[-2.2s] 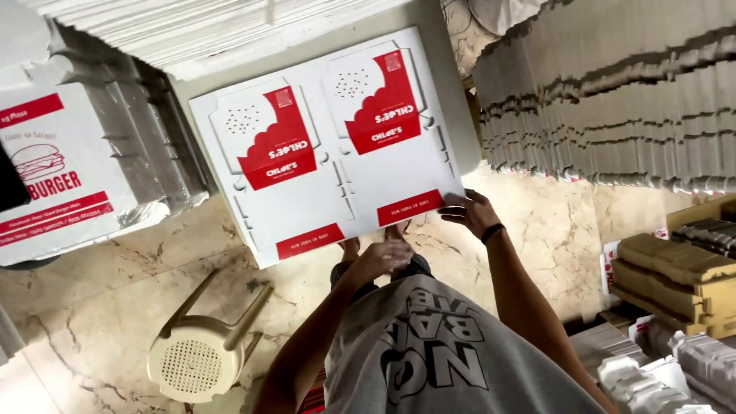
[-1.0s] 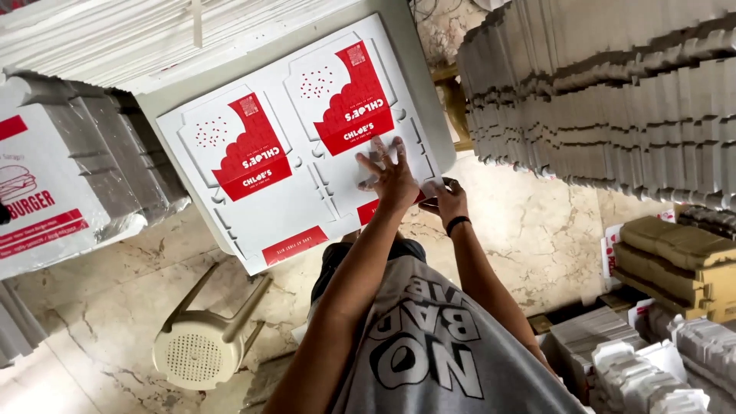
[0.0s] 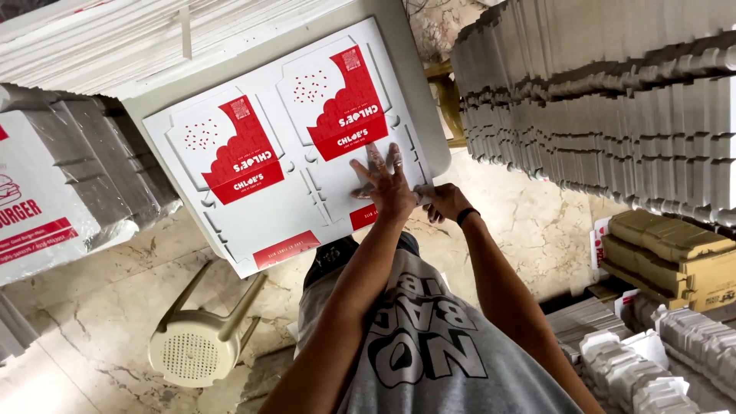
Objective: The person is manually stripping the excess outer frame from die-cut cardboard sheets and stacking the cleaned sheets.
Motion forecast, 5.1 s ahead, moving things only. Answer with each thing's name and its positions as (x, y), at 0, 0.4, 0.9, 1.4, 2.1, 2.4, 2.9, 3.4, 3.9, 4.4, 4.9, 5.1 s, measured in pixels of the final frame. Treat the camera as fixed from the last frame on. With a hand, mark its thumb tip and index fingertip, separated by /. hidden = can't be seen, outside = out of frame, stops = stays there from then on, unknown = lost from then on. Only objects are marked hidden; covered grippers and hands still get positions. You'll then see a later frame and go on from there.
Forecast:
white die-cut cardboard sheet frame: (290, 149) (295, 158) (295, 155) (294, 158) (306, 154) (310, 159) (303, 163) (298, 165) (298, 163) (305, 162) (301, 167) (300, 170)
left hand: (414, 191)/(391, 149) (396, 192)/(394, 148) (349, 217)/(377, 204) (345, 212)/(375, 211) (350, 206)/(381, 198) (341, 202)/(378, 193) (342, 209)/(382, 186) (345, 197)/(360, 165) (310, 229)/(285, 186) (314, 241)/(302, 199) stops
right hand: (420, 191)/(423, 204) (425, 213)/(436, 221) (357, 223)/(366, 241) (364, 225)/(363, 236) (327, 235)/(324, 238) (329, 226)/(332, 240) (339, 242)/(341, 246) (322, 242)/(320, 242) (311, 242)/(323, 247) (326, 233)/(337, 234) (331, 231)/(339, 232) (324, 237)/(330, 239)

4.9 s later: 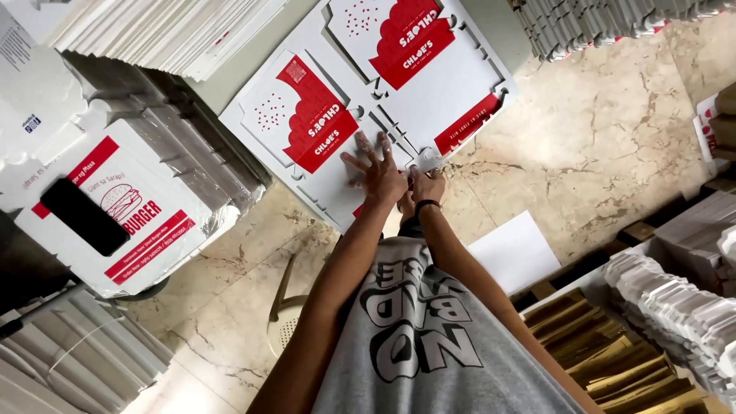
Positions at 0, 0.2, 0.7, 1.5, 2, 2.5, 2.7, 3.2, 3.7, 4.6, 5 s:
white die-cut cardboard sheet frame: (368, 106) (371, 105) (372, 100) (371, 96) (374, 101) (377, 106) (376, 106) (388, 110) (373, 93) (366, 92) (371, 86)
left hand: (402, 175)/(381, 137) (408, 171)/(379, 135) (412, 171)/(378, 134) (394, 177)/(374, 131) (345, 202)/(380, 177) (338, 208)/(368, 175) (341, 207)/(371, 173) (352, 201)/(383, 178) (344, 186)/(338, 154) (311, 176)/(276, 165) (307, 179)/(286, 158)
right hand: (413, 168)/(420, 169) (411, 170)/(415, 173) (420, 165)/(422, 187) (387, 187)/(392, 202) (356, 220)/(363, 230) (345, 233)/(350, 244) (336, 233)/(347, 249) (350, 232)/(341, 256) (351, 244)/(362, 246) (446, 21)/outside (465, 3)/outside

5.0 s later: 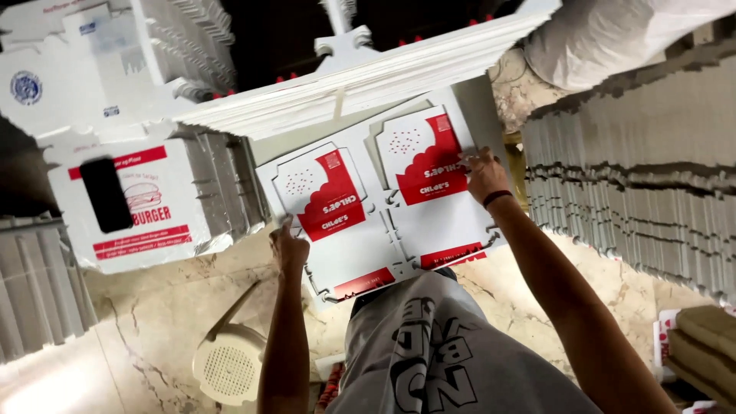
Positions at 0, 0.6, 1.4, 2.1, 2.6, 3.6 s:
white die-cut cardboard sheet frame: (382, 198) (381, 202) (384, 204) (405, 213) outside outside
left hand: (298, 244)/(291, 219) (298, 251)/(296, 224) (285, 241)/(292, 221) (239, 281)/(196, 267) outside outside
right hand: (476, 175)/(466, 163) (478, 174)/(469, 158) (481, 175)/(473, 162) (652, 229)/(630, 189) outside outside

